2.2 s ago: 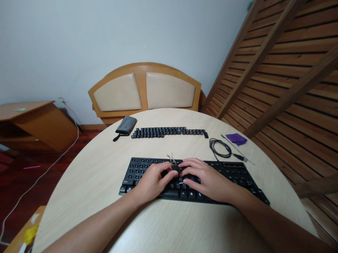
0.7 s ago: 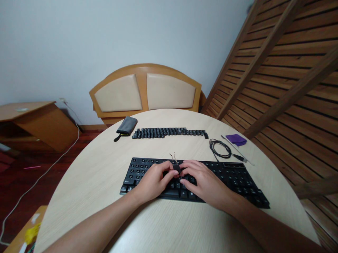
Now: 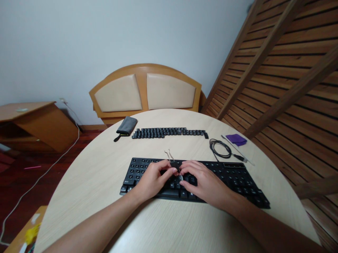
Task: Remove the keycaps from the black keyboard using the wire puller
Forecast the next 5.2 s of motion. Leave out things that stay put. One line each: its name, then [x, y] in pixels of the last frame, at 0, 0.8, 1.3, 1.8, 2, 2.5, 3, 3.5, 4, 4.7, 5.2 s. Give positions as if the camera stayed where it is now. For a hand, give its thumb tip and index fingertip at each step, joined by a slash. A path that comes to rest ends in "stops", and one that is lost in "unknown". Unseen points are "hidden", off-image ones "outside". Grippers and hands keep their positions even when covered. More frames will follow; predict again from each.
black keycap: [181, 178] [179, 178] [183, 166] [185, 162] [176, 143] [168, 132] [166, 135] stops
right hand: [182, 181]/[180, 177] [180, 182]/[177, 177] [186, 168]/[182, 163] [186, 163]/[182, 159] [177, 144]/[174, 140] [169, 136]/[167, 133] [168, 137]/[166, 135] stops

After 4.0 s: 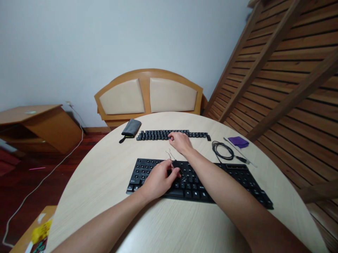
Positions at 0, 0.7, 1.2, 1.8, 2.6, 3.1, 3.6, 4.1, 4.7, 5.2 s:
wire keycap puller: [175, 164] [175, 164] [175, 164] [175, 164] [175, 164] [173, 162] [175, 164] [179, 168] [183, 172] [184, 175]
left hand: [179, 168]/[176, 174] [179, 168]/[177, 173] [179, 168]/[176, 173] [178, 168]/[177, 174] [179, 169]/[177, 174] [176, 167]/[175, 171] [179, 168]/[180, 173] [181, 172]/[179, 178] [183, 176]/[181, 183] [185, 178]/[186, 182]
right hand: [171, 140]/[168, 137] [171, 140]/[168, 137] [171, 140]/[168, 137] [173, 135]/[170, 132] [198, 182]/[190, 167] [191, 186]/[183, 171] [190, 186]/[184, 179] [188, 185]/[184, 179] stops

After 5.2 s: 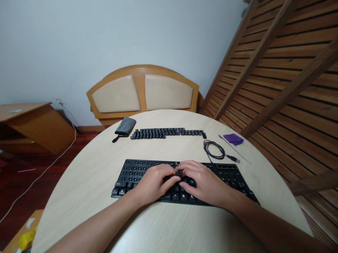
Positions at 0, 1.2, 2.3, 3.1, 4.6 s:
wire keycap puller: [179, 174] [174, 165] [174, 165] [171, 163] [171, 163]
black keycap: hidden [179, 179] [179, 178] [169, 123] [167, 136]
left hand: [180, 178]/[180, 181] [176, 170]/[175, 177] [174, 170]/[171, 177] stops
right hand: [181, 183]/[179, 180] [181, 183]/[180, 179] [179, 182]/[178, 177] [170, 125]/[168, 123] [169, 138]/[166, 134]

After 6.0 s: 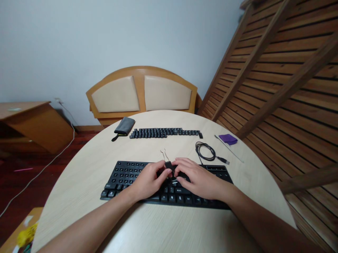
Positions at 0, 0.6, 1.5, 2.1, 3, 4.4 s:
wire keycap puller: [168, 165] [170, 167] [173, 175] [171, 170] [168, 162] [167, 160]
left hand: [171, 170]/[170, 176] [172, 172]/[170, 179] [174, 177]/[172, 182] [173, 174]/[170, 179] [171, 166]/[169, 173] [170, 165]/[169, 170]
right hand: [178, 178]/[177, 179] [178, 183]/[173, 182] [178, 186]/[171, 180] [176, 185]/[171, 179] [176, 181]/[174, 176] [175, 176]/[174, 170]

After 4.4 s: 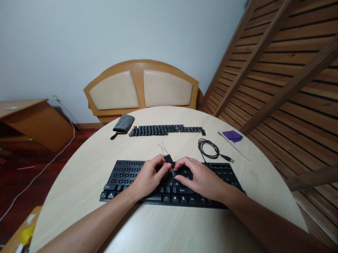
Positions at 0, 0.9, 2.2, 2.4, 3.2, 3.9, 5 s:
black keycap: [174, 174] [175, 175] [171, 125] [170, 130] [171, 132] stops
right hand: [177, 176]/[176, 170] [175, 177]/[174, 174] [171, 128]/[169, 125] [169, 132]/[167, 129] [172, 134]/[170, 132] [171, 135]/[169, 132] [172, 131]/[170, 132]

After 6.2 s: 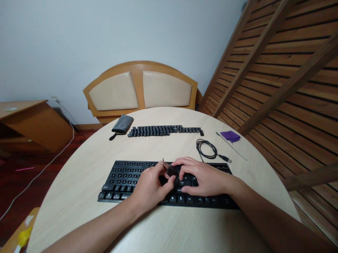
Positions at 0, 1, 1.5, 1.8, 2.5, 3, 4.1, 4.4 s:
wire keycap puller: [171, 171] [167, 172] [163, 166] [160, 163] [157, 161] stops
black keycap: hidden [179, 180] [180, 176] [181, 163] [169, 123] [172, 130] stops
left hand: [172, 177]/[172, 174] [174, 174]/[175, 183] [171, 167]/[172, 168] [168, 163]/[170, 166] [166, 158]/[170, 165] stops
right hand: [185, 191]/[183, 183] [184, 185]/[183, 184] [184, 179]/[184, 178] [184, 166]/[182, 165] [170, 124]/[170, 123] [170, 132]/[171, 131] [172, 135]/[172, 133] [171, 133]/[171, 129]

